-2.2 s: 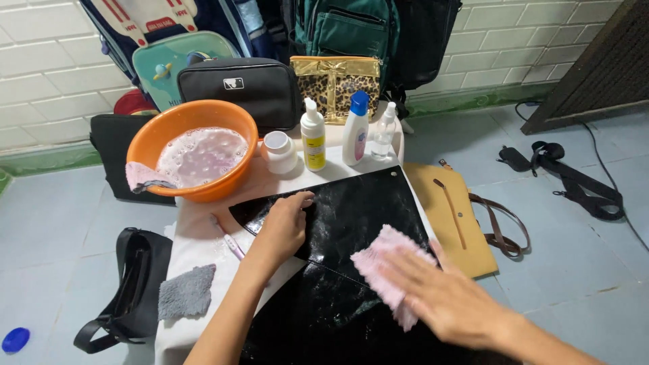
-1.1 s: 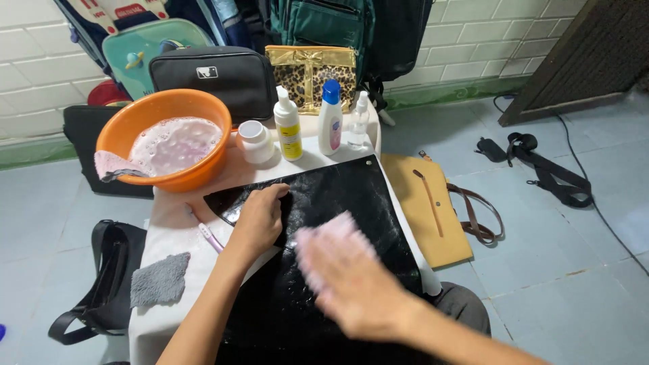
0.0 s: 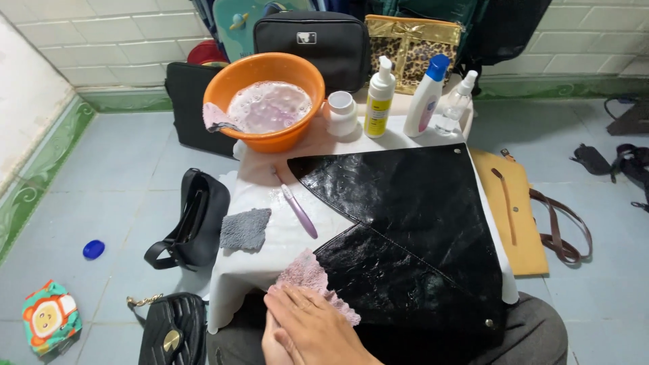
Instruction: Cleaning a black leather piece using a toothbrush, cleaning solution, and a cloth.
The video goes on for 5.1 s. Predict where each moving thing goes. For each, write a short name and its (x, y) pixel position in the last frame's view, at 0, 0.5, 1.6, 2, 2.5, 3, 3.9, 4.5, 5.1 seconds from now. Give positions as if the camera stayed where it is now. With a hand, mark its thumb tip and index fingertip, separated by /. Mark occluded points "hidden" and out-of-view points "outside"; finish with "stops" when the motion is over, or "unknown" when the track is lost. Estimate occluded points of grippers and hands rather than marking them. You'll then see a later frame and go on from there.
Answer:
pink and gray cleaning cloth: (312, 286) (377, 263) (397, 272) (399, 258) (407, 245) (374, 259) (497, 314) (506, 194) (525, 338)
black leather piece: (401, 231) (409, 231) (393, 224) (399, 217) (380, 216) (384, 221) (377, 212) (380, 218) (373, 223)
left hand: (269, 302)/(293, 286) (283, 300)/(304, 278) (321, 278)/(343, 268) (333, 260)/(363, 250) (305, 269)/(352, 256) (309, 268)/(346, 258) (312, 260)/(352, 243) (434, 305)/(462, 299) (414, 293)/(470, 287)
right hand: (276, 330)/(273, 298) (333, 307)/(340, 261) (356, 313)/(370, 254) (366, 271)/(375, 230) (369, 293)/(366, 245) (331, 297)/(324, 253) (501, 349)/(483, 301) (526, 212)/(503, 180) (566, 336)/(517, 324)

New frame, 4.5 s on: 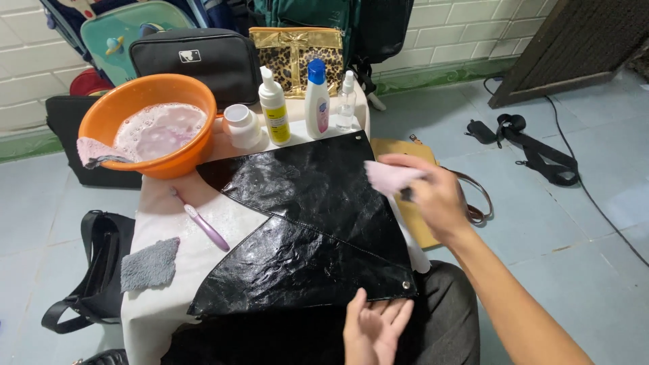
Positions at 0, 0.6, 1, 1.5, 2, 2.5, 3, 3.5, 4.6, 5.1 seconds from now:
pink and gray cleaning cloth: (393, 179) (431, 304) (407, 260) (363, 311) (327, 321) (293, 298) (241, 335) (290, 248) (407, 291) (298, 299)
black leather piece: (304, 223) (301, 227) (305, 228) (309, 227) (310, 231) (309, 227) (318, 231) (306, 222) stops
left hand: (357, 294)/(383, 282) (340, 288)/(388, 268) (313, 298)/(368, 270) (296, 301)/(376, 281) (283, 310)/(334, 280) (220, 332)/(278, 294) (208, 342)/(246, 308) (272, 326)/(310, 291) (364, 298)/(384, 297) (277, 302)/(276, 305)
right hand: (411, 191)/(388, 167) (460, 291)/(424, 292) (418, 269)/(400, 233) (374, 316)/(342, 303) (345, 313)/(312, 306) (303, 302)/(276, 286) (259, 344)/(223, 329) (299, 272)/(283, 250) (434, 306)/(424, 302) (356, 291)/(350, 281)

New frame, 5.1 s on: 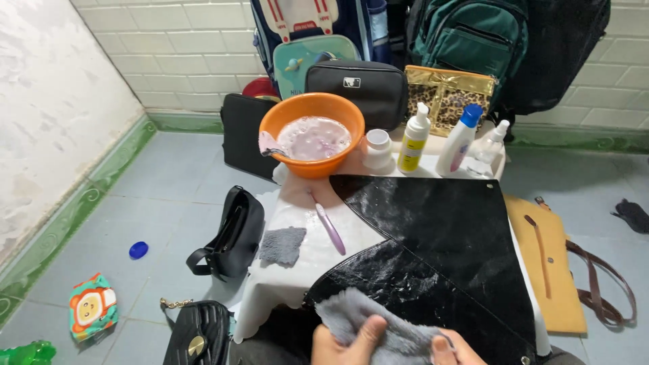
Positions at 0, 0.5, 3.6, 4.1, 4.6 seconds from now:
pink and gray cleaning cloth: (380, 328) (358, 314) (291, 219) stops
small white jar: (377, 150) (377, 150) (383, 146) (385, 209) (366, 225)
left hand: (380, 322)/(375, 325) (354, 329)/(358, 311) (390, 160)/(370, 142) (382, 219)/(368, 188) (372, 236)/(360, 216)
right hand: (441, 347)/(433, 332) (377, 345)/(391, 282) unknown

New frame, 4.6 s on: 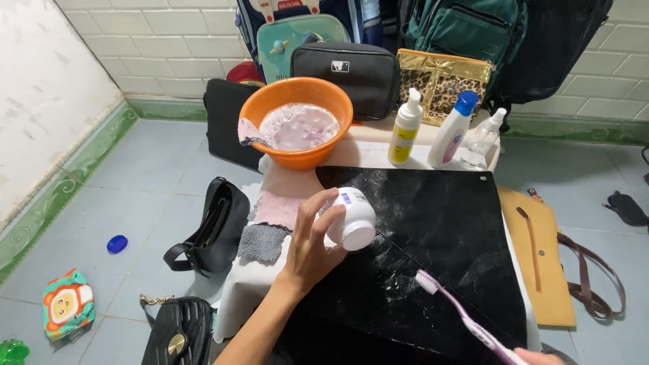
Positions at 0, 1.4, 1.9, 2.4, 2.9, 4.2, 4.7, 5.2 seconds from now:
purple and white toothbrush: hidden (426, 264) (442, 239) (436, 220) (459, 226) (514, 270) (429, 309) (381, 265)
small white jar: (350, 218) (348, 213) (331, 204) (326, 200) (323, 200) (328, 201) (349, 216) (349, 218)
left hand: (359, 227)/(345, 207) (361, 232)/(343, 196) (348, 219)/(319, 179) (345, 215)/(313, 175) (344, 214)/(309, 175) (349, 218)/(317, 178) (358, 232)/(343, 202) (357, 232)/(343, 203)

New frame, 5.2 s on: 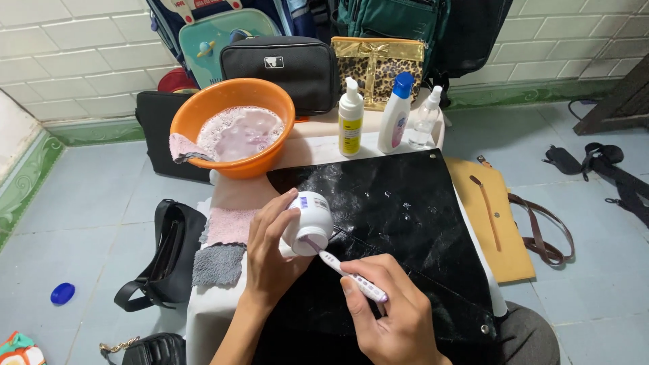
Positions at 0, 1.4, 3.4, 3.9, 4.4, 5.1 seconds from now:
purple and white toothbrush: (343, 269) (499, 268) hidden hidden (454, 265) (441, 229)
small white jar: (307, 223) (303, 218) (310, 172) (318, 131) stops
left hand: (319, 235)/(298, 210) (318, 236)/(292, 196) (333, 187)/(299, 152) (337, 144)/(308, 125) (278, 232)/(277, 216) (327, 199)/(331, 175)
right hand: (348, 284)/(345, 269) (512, 291)/(512, 279) unknown

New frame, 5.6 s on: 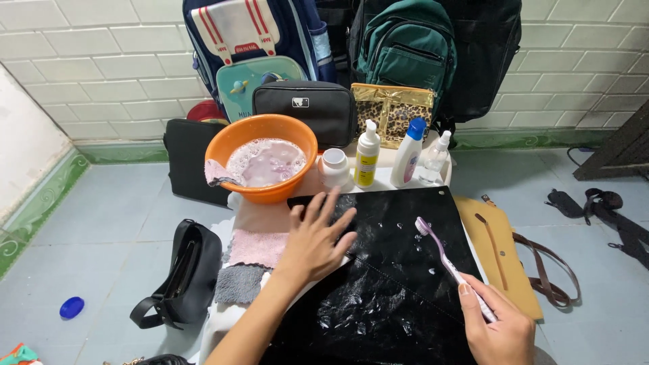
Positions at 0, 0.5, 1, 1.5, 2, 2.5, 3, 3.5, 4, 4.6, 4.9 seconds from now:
pink and gray cleaning cloth: (258, 247) (258, 247) (258, 247) (248, 240) (352, 211) (316, 209) (258, 219) (246, 240) stops
purple and white toothbrush: (454, 270) (446, 275) (450, 275) (449, 292) (447, 307) (483, 279) (460, 272) (414, 260) (374, 263) (406, 269) (431, 277)
left hand: (352, 234)/(350, 206) (287, 232)/(270, 223) (185, 241)/(165, 218) (223, 221)/(221, 234) (351, 220)/(346, 216) (302, 224)/(311, 200) (222, 207)/(239, 201) (236, 226)/(224, 206) (282, 221)/(277, 224) (287, 213)/(280, 219) (287, 215)/(280, 221)
right hand: (465, 295)/(463, 283) (457, 299)/(457, 288) (466, 298)/(464, 289) (466, 317)/(460, 305) (469, 339)/(455, 322) (491, 305)/(492, 292) (472, 299)/(473, 286) (433, 283)/(425, 267) (390, 282)/(382, 269) (426, 295)/(417, 278) (454, 309)/(441, 287)

